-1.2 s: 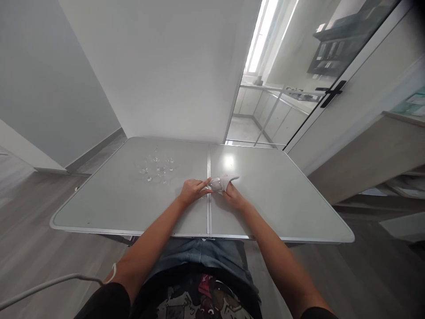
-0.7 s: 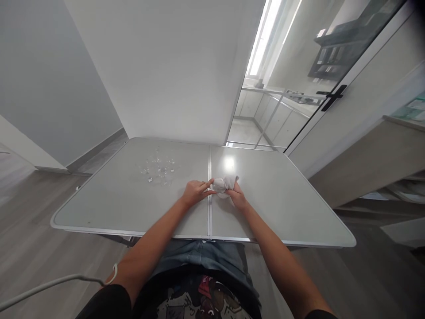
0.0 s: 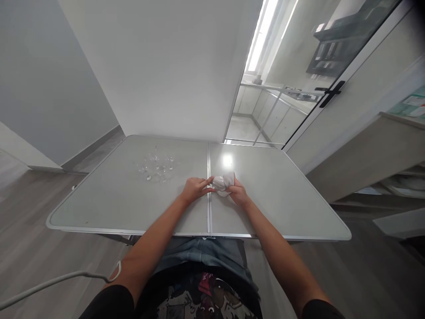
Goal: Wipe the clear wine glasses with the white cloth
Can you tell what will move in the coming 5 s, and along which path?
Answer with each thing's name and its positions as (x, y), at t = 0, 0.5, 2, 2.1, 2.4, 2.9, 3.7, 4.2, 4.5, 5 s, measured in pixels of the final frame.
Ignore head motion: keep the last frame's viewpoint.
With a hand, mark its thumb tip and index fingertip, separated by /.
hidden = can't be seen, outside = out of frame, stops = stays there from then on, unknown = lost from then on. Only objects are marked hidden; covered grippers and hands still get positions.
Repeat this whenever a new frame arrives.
clear wine glass: (215, 183) (215, 183) (214, 183) (215, 182) (215, 185) (214, 184) (215, 178) (206, 184) (208, 176) (206, 181)
white cloth: (224, 183) (225, 181) (223, 182) (223, 182) (223, 185) (222, 184) (237, 174) (208, 178) (219, 169) (201, 166)
left hand: (213, 191)/(213, 178) (213, 190)/(213, 177) (212, 190)/(212, 178) (212, 189)/(211, 177) (212, 191)/(213, 180) (213, 190)/(213, 179) (212, 186)/(209, 175) (211, 189)/(203, 191) (211, 182)/(210, 179) (202, 179)/(202, 185)
right hand: (227, 190)/(224, 181) (226, 187)/(224, 179) (223, 190)/(220, 183) (222, 189)/(219, 181) (224, 190)/(222, 185) (223, 189)/(221, 184) (238, 179)/(238, 176) (215, 185)/(211, 183) (225, 171)/(223, 169) (205, 182)/(199, 170)

